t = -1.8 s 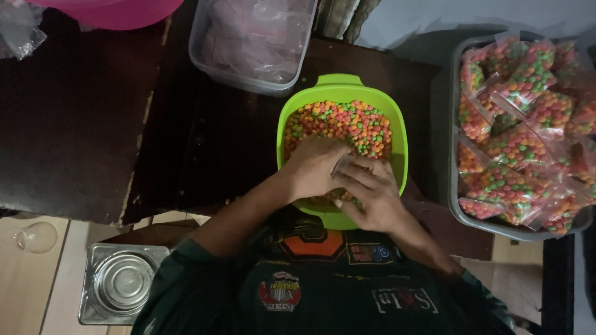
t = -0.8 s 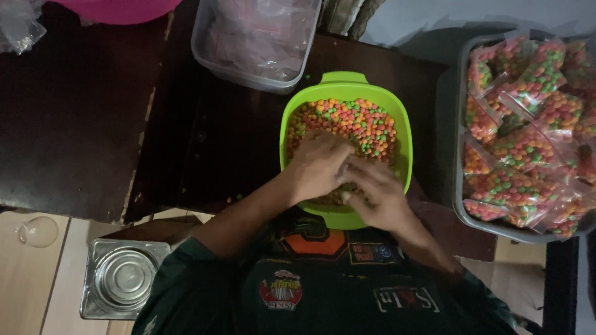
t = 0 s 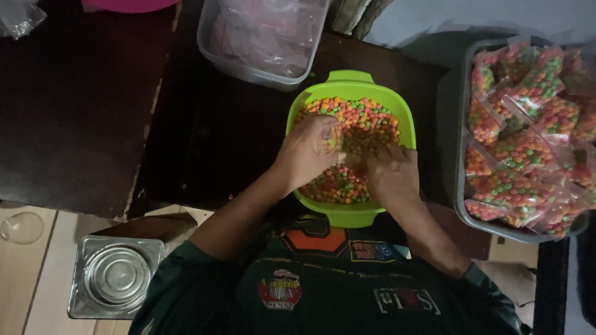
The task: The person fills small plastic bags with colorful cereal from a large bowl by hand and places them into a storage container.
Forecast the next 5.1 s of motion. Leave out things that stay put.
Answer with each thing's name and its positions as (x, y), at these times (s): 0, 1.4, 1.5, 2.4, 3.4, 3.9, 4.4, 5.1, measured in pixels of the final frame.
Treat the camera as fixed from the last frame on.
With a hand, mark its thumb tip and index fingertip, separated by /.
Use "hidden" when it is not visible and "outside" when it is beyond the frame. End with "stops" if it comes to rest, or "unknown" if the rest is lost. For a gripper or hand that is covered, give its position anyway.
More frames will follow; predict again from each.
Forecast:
small clear plastic bag: (328, 140) (342, 157) (345, 158) (313, 131) (347, 157) (340, 144) (325, 134) (325, 135)
translucent plastic spoon: hidden (364, 161) (365, 157) hidden (367, 157) (386, 128) (366, 139) (354, 167)
left hand: (346, 156)/(337, 120) (339, 149)/(339, 146) (345, 149)/(342, 148) (330, 135)/(319, 108) (347, 157)/(343, 148) (347, 153)/(345, 122) (341, 143)/(334, 112) (341, 144)/(335, 113)
right hand: (379, 161)/(375, 167) (390, 154)/(381, 155) (382, 154)/(375, 152) (363, 165)/(359, 173) (380, 156)/(370, 153) (409, 137)/(404, 136) (384, 148)/(376, 140) (360, 166)/(355, 166)

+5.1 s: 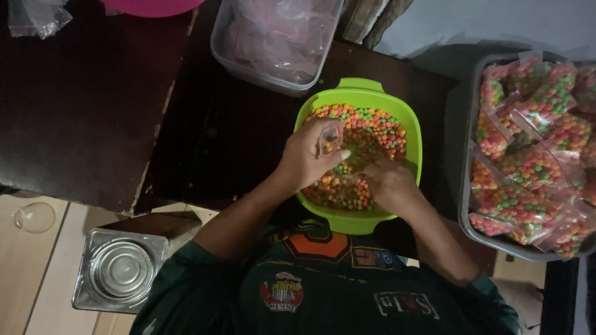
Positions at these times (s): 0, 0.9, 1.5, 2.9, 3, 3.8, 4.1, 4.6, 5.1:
small clear plastic bag: (330, 140) (351, 159) (330, 140) (347, 151) (350, 152) (328, 137) stops
translucent plastic spoon: (358, 173) (374, 161) (362, 180) (383, 156) (381, 155) (351, 175) (353, 163) (368, 152) (384, 139)
left hand: (345, 150)/(340, 119) (350, 170)/(348, 149) (345, 148)/(340, 124) (351, 156)/(347, 133) (351, 159)/(347, 142) (345, 143)/(338, 115) stops
right hand: (363, 172)/(359, 172) (397, 161)/(385, 156) (383, 175)/(378, 175) (408, 147)/(396, 150) (407, 148)/(395, 148) (373, 174)/(360, 171) (365, 169)/(365, 168) (355, 143)/(360, 135) (414, 146)/(409, 150)

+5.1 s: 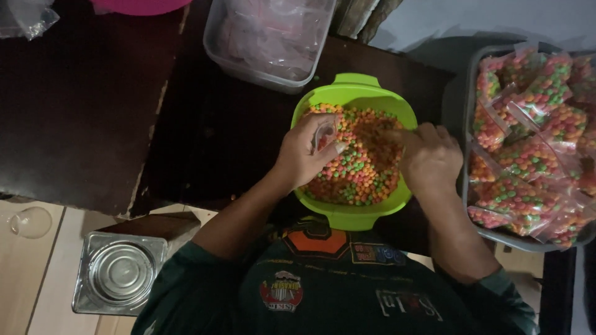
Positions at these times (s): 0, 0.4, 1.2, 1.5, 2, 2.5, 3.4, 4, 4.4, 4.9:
small clear plastic bag: (325, 135) (328, 134) (327, 136) (327, 137) (331, 137) (350, 153) (321, 136) (326, 135) (352, 151) (342, 145)
translucent plastic spoon: (382, 135) (361, 178) (349, 170) (377, 140) (363, 153) (376, 154) (355, 165) (360, 165) (376, 150) (385, 142)
left hand: (342, 141)/(336, 113) (343, 143)/(338, 115) (343, 145)/(336, 115) (344, 144)/(336, 113) (345, 143)/(340, 113) (346, 152)/(344, 142) (339, 141)/(327, 110) (342, 142)/(334, 111) (351, 154)/(346, 141) (347, 151)/(346, 125)
right hand: (412, 141)/(407, 146) (376, 177)/(381, 187) (363, 164)/(365, 167) (401, 148)/(396, 150) (384, 151)/(377, 146) (401, 149)/(395, 147) (360, 172)/(361, 168) (381, 159)/(374, 156) (397, 150)/(389, 146) (414, 148)/(401, 146)

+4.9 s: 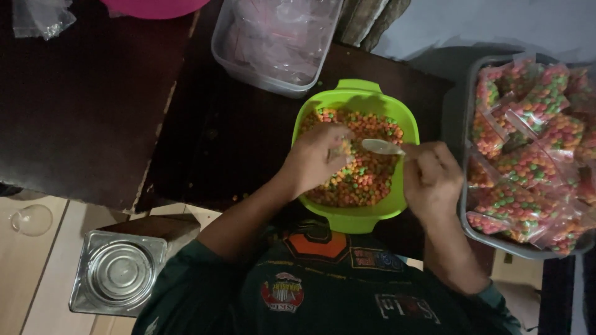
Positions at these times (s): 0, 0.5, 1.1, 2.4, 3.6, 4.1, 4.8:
small clear plastic bag: (342, 149) (325, 137) (326, 138) (329, 141) (348, 158) (334, 145) (333, 142)
translucent plastic spoon: (384, 147) (346, 184) (360, 149) (355, 162) (368, 159) stops
left hand: (347, 155)/(346, 129) (341, 145)/(333, 115) (341, 145)/(333, 116) (340, 147)/(338, 119) (351, 163)/(350, 148) (345, 154)/(341, 124) (345, 151)/(339, 122)
right hand: (412, 153)/(400, 151) (362, 175)/(351, 174) (374, 156)/(372, 155) (371, 161)/(368, 165) (394, 159)/(379, 157) (395, 163)/(381, 163) (378, 164)/(371, 160)

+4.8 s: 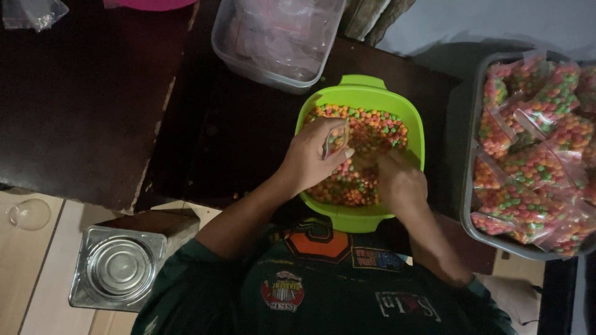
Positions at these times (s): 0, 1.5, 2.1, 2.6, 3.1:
small clear plastic bag: (337, 139) (344, 146) (339, 152) (318, 129) (314, 128)
translucent plastic spoon: (368, 155) (386, 145) (363, 150) (387, 136) (356, 169)
left hand: (350, 149)/(343, 119) (355, 161)/(353, 127) (354, 164)/(355, 129) (336, 138)/(329, 111) (331, 132)/(327, 108)
right hand: (382, 162)/(375, 157) (419, 159)/(405, 147) (390, 161)/(374, 156) (418, 150)/(405, 141) (367, 170)/(360, 165)

